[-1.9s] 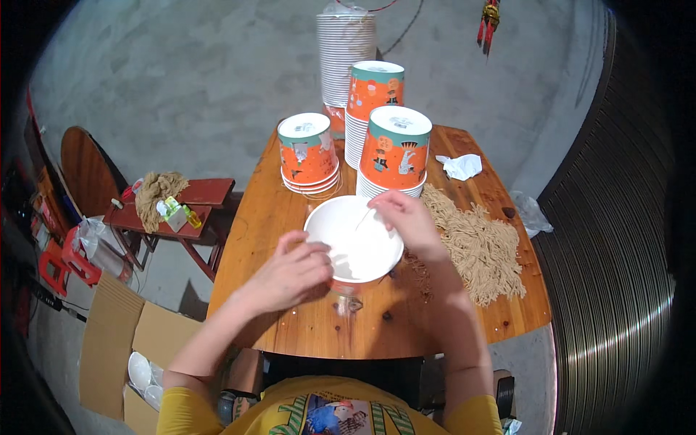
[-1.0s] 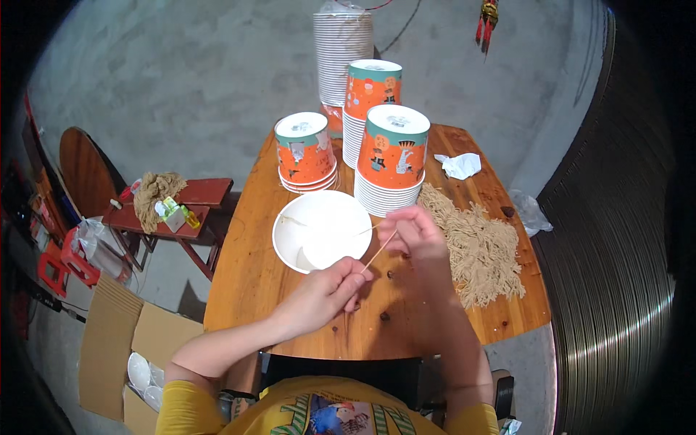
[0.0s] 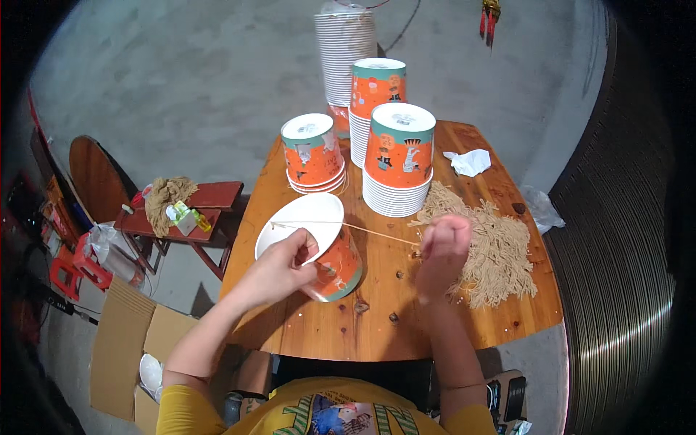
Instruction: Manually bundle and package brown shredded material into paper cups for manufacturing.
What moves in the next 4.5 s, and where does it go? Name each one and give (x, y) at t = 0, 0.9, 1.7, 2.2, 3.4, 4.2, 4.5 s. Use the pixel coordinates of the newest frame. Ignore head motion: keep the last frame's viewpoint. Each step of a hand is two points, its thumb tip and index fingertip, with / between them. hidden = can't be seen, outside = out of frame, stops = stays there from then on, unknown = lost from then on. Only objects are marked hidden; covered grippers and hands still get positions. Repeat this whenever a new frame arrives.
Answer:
orange and teal paper bucket: (315, 247) (329, 264) (344, 268) (344, 267) (324, 253) (329, 256) (329, 256)
strand of brown twine: (364, 229) (348, 234) (364, 241) (366, 242) (331, 241) (318, 234) (325, 237)
left hand: (313, 268)/(312, 252) (324, 266)/(332, 250) (340, 280)/(352, 259) (345, 280)/(356, 253) (357, 276)/(354, 277) (366, 254)/(363, 251) (367, 264)/(358, 252)
right hand: (440, 222)/(435, 222) (355, 271)/(358, 264) (376, 276)/(385, 271) (378, 276)/(389, 273) (362, 285)/(367, 281) (363, 273)/(373, 265) (360, 251)/(365, 246)

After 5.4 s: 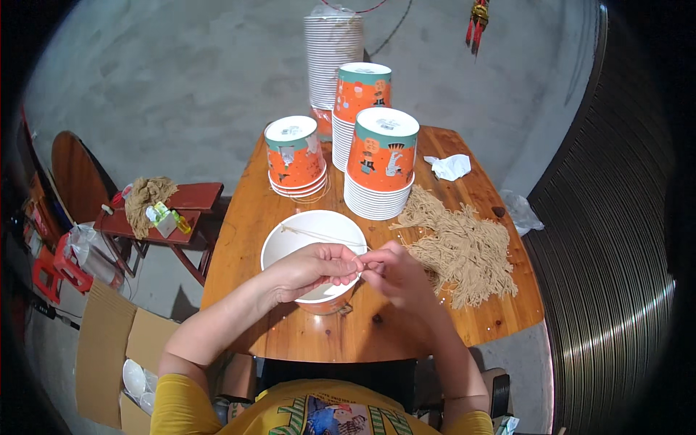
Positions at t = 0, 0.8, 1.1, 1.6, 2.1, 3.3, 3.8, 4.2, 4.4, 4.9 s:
strand of brown twine: (323, 238) (321, 238) (318, 241) (341, 239) hidden (309, 238) stops
left hand: (354, 265)/(358, 267) (358, 267)/(359, 260) (357, 273)/(356, 264) (335, 246)/(329, 244) (333, 244)/(326, 241) (355, 262)/(354, 258) (354, 265)/(354, 254) (352, 273)/(356, 257) (348, 270)/(351, 257) (349, 270)/(346, 265)
right hand: (366, 275)/(364, 263) (367, 275)/(367, 260) (364, 276)/(366, 268) (341, 260)/(346, 256) (336, 258)/(346, 252) (363, 278)/(362, 271) (363, 266)/(364, 260) (359, 268)/(367, 265) stops

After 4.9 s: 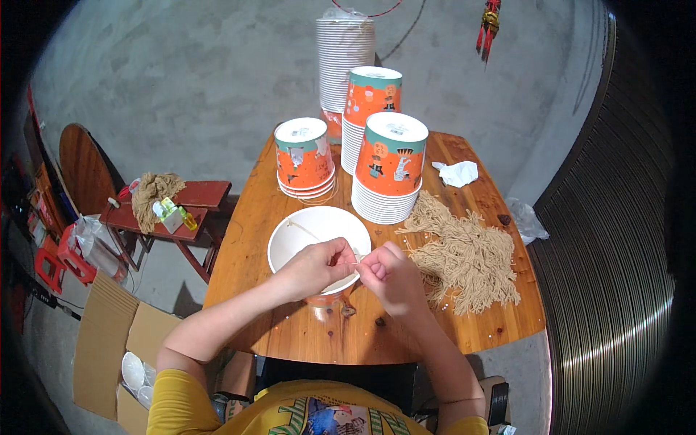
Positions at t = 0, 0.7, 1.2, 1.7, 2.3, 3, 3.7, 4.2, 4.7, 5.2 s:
orange and teal paper bucket: (319, 254) (319, 254) (319, 254) (319, 254) (319, 254) (317, 255) (324, 253) (287, 270) (301, 118) (301, 148)
strand of brown twine: (313, 236) (316, 237) (316, 238) (318, 238) (318, 236) (354, 275) (339, 248) (325, 224) (315, 205) (315, 205)
left hand: (350, 271)/(347, 266) (357, 269)/(355, 258) (358, 273)/(358, 258) (353, 269)/(351, 268) (352, 267)/(348, 269) (329, 304)/(322, 290) (329, 289)/(322, 288) (280, 213)/(280, 213) (250, 197)/(255, 193) (250, 212)/(255, 211)
right hand: (361, 266)/(367, 267) (366, 268)/(369, 263) (367, 269)/(367, 263) (373, 268)/(373, 262) (365, 273)/(368, 265) (370, 266)/(367, 260) (346, 254)/(343, 248) (340, 266)/(340, 266) (336, 138)/(334, 146) (319, 192)/(325, 195)

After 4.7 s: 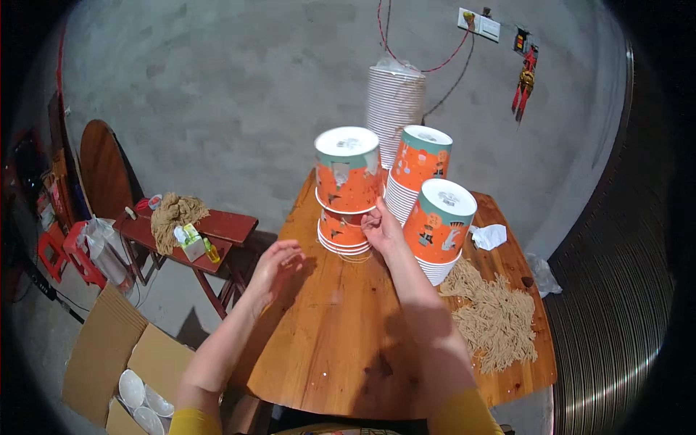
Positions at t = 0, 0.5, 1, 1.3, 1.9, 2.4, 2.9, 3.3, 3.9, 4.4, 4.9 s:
orange and teal paper bucket: (348, 171) (345, 201) stops
orange and teal paper bucket: (440, 221) (440, 221) (433, 217) (452, 194) (431, 252) (380, 294) stops
strand of brown twine: hidden hidden hidden hidden hidden hidden (443, 314) (411, 352) (391, 360) (399, 331) (389, 330)
left hand: (291, 248)/(295, 243) (288, 262)/(292, 260) (372, 277)/(376, 272) (387, 277)/(389, 269) (401, 307)/(417, 297) (367, 332)/(380, 320) (378, 338)/(385, 312) (396, 361)/(396, 362) (390, 366)/(371, 360) (378, 328)/(386, 317) (382, 334)/(393, 317)
right hand: (381, 196)/(379, 204) (358, 248)/(362, 250) (425, 205)/(432, 193) (452, 176)/(454, 168) (484, 280)/(483, 277) (461, 300)/(463, 298) (447, 308)/(450, 306) (427, 348)/(428, 348) (393, 359)/(393, 355) (398, 337)/(406, 338) (391, 333)/(398, 332)

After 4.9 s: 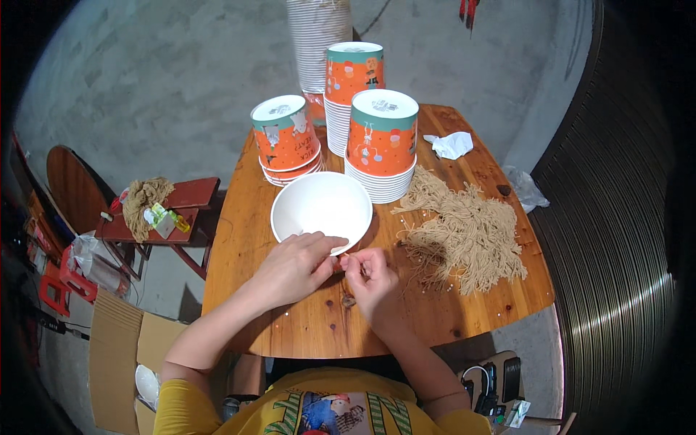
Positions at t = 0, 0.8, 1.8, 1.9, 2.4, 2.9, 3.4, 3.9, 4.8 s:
strand of brown twine: (344, 258) (346, 258) (359, 241) (358, 241) (362, 240) (354, 256) (356, 253) (358, 252) (349, 252)
left hand: (331, 263)/(340, 243) (340, 227)/(340, 234) (353, 250)/(353, 255) (355, 250)/(353, 254) (352, 247)/(350, 252) (347, 245)/(348, 244) (347, 249)/(350, 244) (344, 255)/(354, 241) (341, 254)/(338, 247)
right hand: (346, 261)/(354, 259) (347, 275)/(353, 273) (360, 236)/(363, 242) (360, 236)/(362, 243) (361, 250)/(366, 249) (345, 259)/(351, 263) (349, 263)/(348, 254) (354, 257)/(357, 252) (351, 256)/(358, 253)

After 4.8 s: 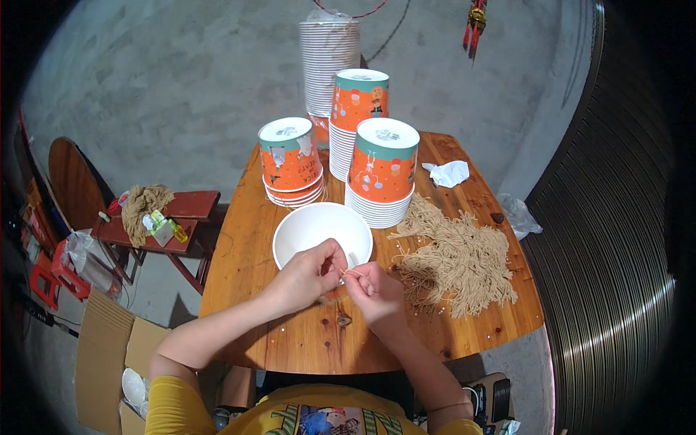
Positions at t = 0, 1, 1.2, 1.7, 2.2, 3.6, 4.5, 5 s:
left hand: (339, 274)/(337, 268) (344, 276)/(344, 248) (348, 274)/(349, 248) (348, 275)/(349, 253) (348, 273)/(349, 249) (345, 275)/(341, 272) (340, 273)/(337, 271) (342, 272)/(335, 267)
right hand: (348, 277)/(355, 274) (355, 281)/(355, 271) (360, 267)/(354, 268) (359, 273)/(358, 270) (361, 278)/(364, 270) (365, 273)/(364, 267) (362, 283)/(366, 281) (358, 288)/(362, 285)

